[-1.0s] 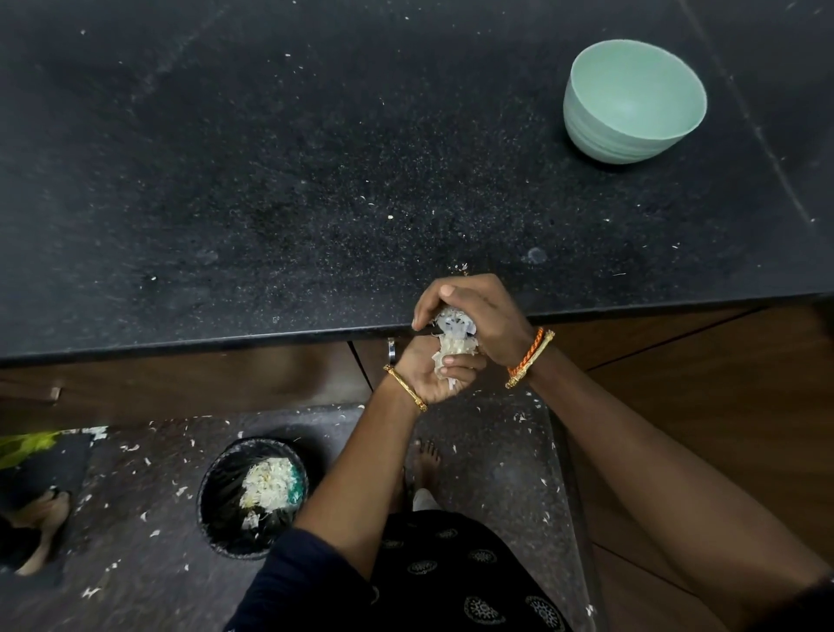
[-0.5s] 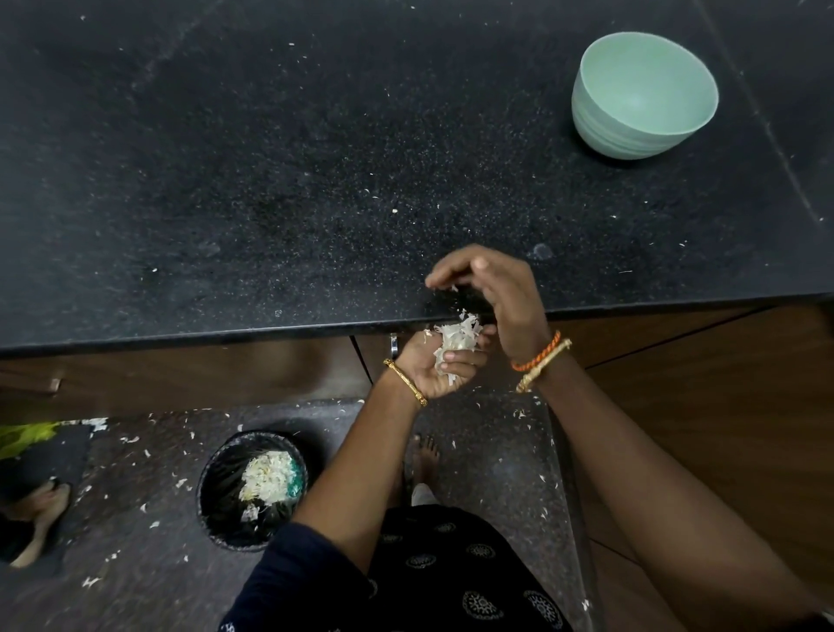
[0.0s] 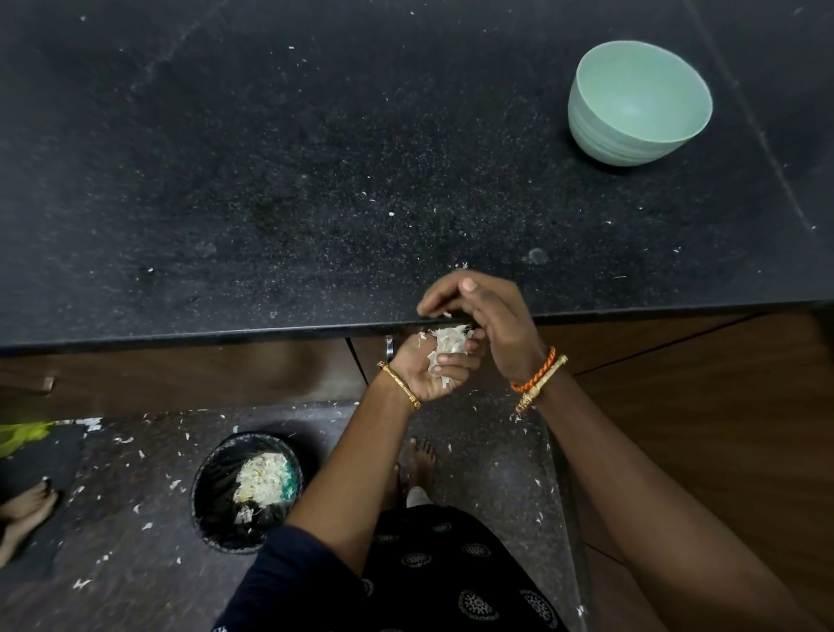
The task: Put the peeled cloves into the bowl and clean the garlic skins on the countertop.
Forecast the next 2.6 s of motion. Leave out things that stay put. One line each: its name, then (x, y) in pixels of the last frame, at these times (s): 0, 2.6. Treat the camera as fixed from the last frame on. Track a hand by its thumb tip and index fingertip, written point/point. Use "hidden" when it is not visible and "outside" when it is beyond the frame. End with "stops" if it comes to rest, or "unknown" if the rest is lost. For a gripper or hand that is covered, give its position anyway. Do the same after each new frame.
right hand: (459, 276)/(425, 301) (255, 479)/(251, 478)

